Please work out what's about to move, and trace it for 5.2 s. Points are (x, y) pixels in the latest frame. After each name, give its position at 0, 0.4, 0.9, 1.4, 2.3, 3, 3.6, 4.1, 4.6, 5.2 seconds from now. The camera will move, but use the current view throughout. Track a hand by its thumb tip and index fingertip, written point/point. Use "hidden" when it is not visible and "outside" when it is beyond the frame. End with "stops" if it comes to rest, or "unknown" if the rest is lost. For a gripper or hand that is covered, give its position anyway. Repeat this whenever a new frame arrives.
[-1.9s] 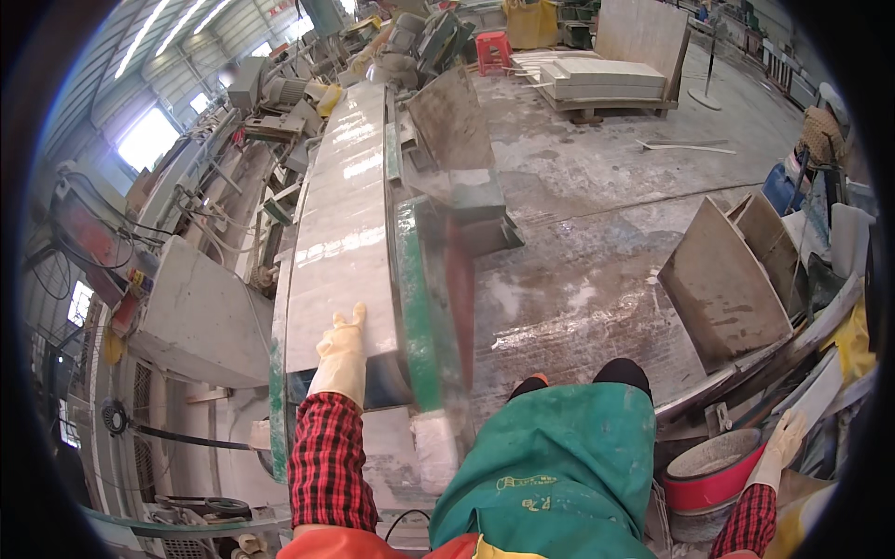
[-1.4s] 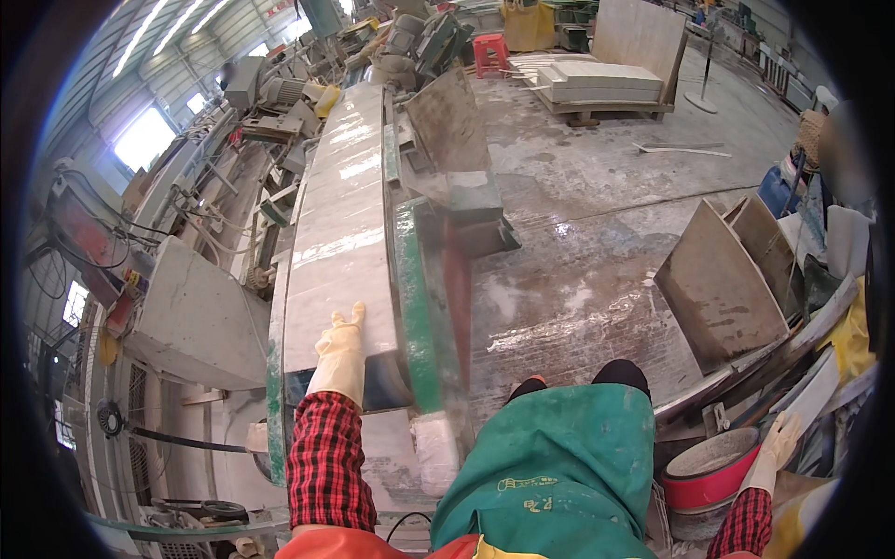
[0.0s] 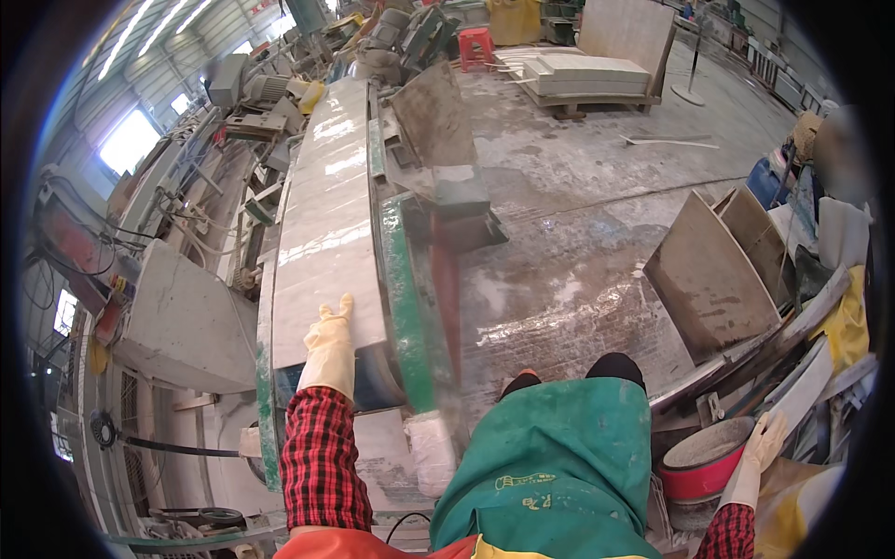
white marble tile: (329, 338) (331, 333) (332, 330) (333, 328) (336, 320) (332, 308) stops
white marble tile: (799, 394) (799, 394) (799, 394) (799, 394) (806, 391) (452, 287) (327, 365) (333, 351) stops
left hand: (354, 309)/(327, 302) (352, 305)/(329, 299) (354, 300)/(328, 297) (353, 296)/(327, 295) (339, 335)/(326, 302) (435, 313)/(461, 303) (320, 369)/(325, 360) (326, 355)/(333, 351) (327, 351)/(339, 360) (331, 351)/(339, 360)

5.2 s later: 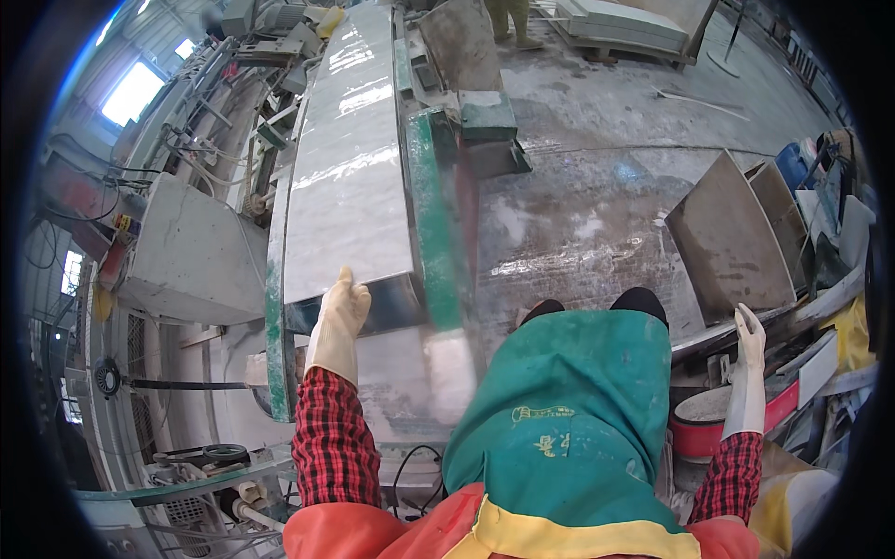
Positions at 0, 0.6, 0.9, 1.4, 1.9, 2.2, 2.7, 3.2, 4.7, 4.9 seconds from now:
white marble tile: (347, 267) (348, 262) (350, 259) (346, 259) (349, 259) (344, 253) (343, 253) hidden (348, 242) (347, 241)
left hand: (345, 270)/(353, 279) (348, 271)/(351, 300) (334, 300)/(322, 257) (342, 280)/(342, 227) (339, 280)/(344, 229) (338, 274)/(342, 223) (340, 281)/(338, 223) unknown
right hand: (738, 315)/(739, 305) (752, 323)/(757, 313) (796, 356)/(810, 353) (791, 379)/(802, 384) (792, 379)/(800, 383) (792, 386)/(802, 390) (788, 390)/(797, 393) (784, 395)/(793, 397) (775, 402)/(783, 403) (774, 402)/(782, 403)

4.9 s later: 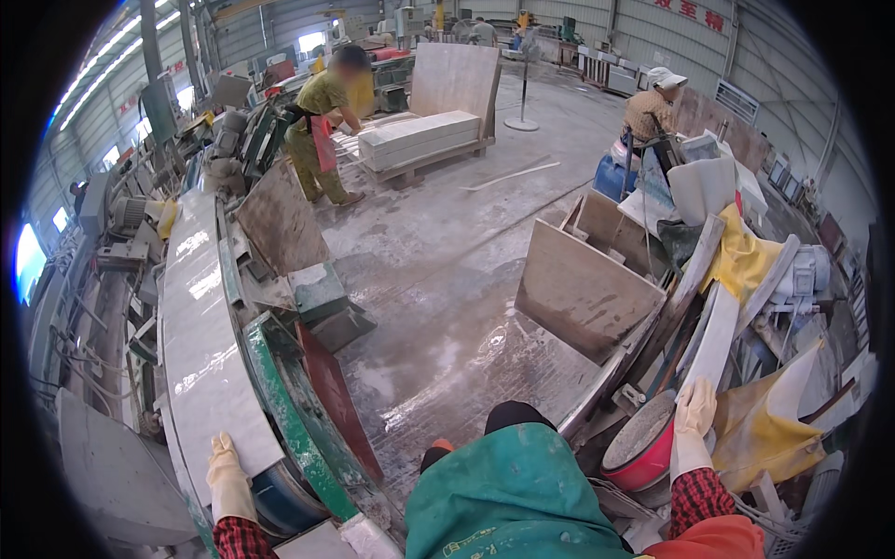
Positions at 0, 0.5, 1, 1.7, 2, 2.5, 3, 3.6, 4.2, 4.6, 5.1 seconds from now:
white marble tile: (713, 345) (713, 345) (711, 354) (675, 310) (405, 343) (249, 500) (248, 488) (243, 483) stops
left hand: (247, 488)/(218, 433) (243, 483)/(219, 429) (250, 475)/(222, 425) (259, 432)/(247, 420) (331, 417)/(346, 403) (245, 503)/(249, 489) (246, 489)/(249, 483) (240, 482)/(246, 478) (240, 486)/(251, 493) (249, 517)/(229, 499) (244, 482)/(229, 454)
right hand: (692, 387)/(701, 380) (688, 393)/(698, 384) (676, 400)/(707, 385) (664, 330)/(671, 313) (463, 391)/(449, 341) (336, 482)/(299, 450) (547, 354)/(543, 330) (588, 373)/(588, 352) (617, 368)/(615, 352) (694, 339)/(707, 328) (706, 345)/(712, 341)

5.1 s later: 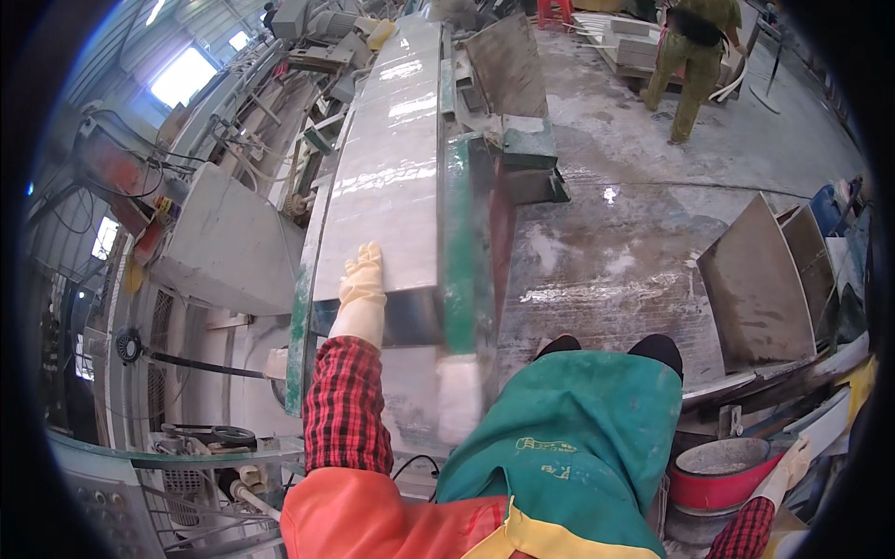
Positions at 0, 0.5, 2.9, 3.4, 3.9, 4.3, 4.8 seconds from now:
white marble tile: (375, 271) (376, 266) (379, 256) (378, 254) (381, 251) stops
left hand: (373, 275)/(374, 245) (363, 269)/(369, 240) (382, 257)/(381, 231) (384, 248)/(384, 229) stops

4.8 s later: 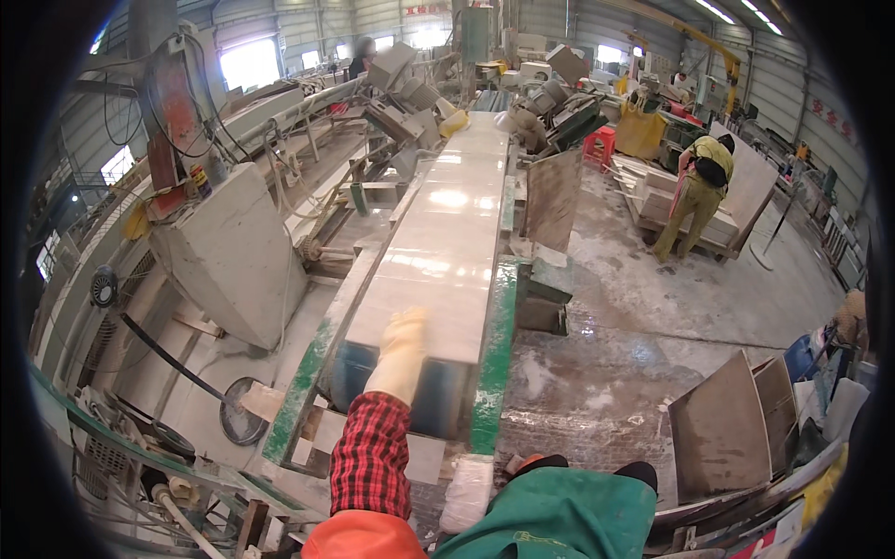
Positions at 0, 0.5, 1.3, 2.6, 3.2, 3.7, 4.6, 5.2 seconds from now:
white marble tile: (786, 531) (678, 364) (392, 372) (397, 360) (399, 355) (400, 354) (411, 349) (403, 351)
left hand: (415, 339)/(418, 315) (574, 365)/(572, 362) (381, 379)/(379, 373) (383, 365)/(386, 362) (390, 360)/(385, 357) (391, 356)/(391, 357) (384, 380)/(377, 345) (397, 350)/(410, 324)
right hand: (772, 515)/(776, 511) (681, 413)/(690, 373) (687, 422)/(699, 395) (740, 552)/(751, 550) (735, 555)/(746, 552) outside/(742, 556) (745, 547)/(755, 552) (755, 540)/(758, 544)

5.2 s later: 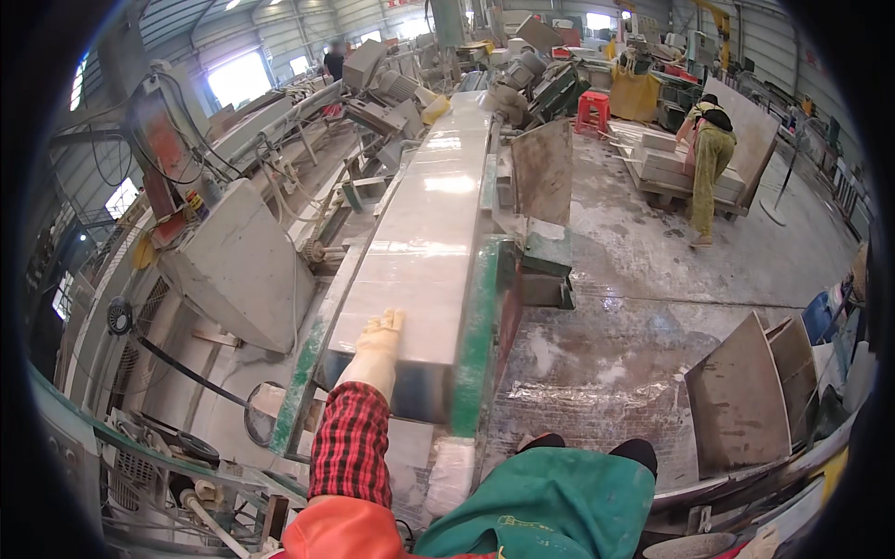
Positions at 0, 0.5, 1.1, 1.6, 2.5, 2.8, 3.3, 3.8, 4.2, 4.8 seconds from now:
white marble tile: (394, 340) (393, 337) (394, 336) (394, 334) (391, 329) (399, 326) stops
left hand: (388, 340)/(399, 313) (396, 327)/(386, 309) (392, 314)/(378, 311) (388, 305)/(375, 308) (394, 303)/(380, 301) (390, 302)/(378, 301) (377, 339)/(391, 300) (389, 317)/(393, 296) (382, 329)/(384, 296) (381, 321)/(389, 293)
right hand: (770, 527)/(773, 531) (768, 522)/(782, 518) (764, 526)/(777, 521) (757, 531)/(773, 526) (750, 537)/(760, 535) (747, 542)/(760, 539) (736, 550)/(749, 547) (731, 546)/(747, 542) stops

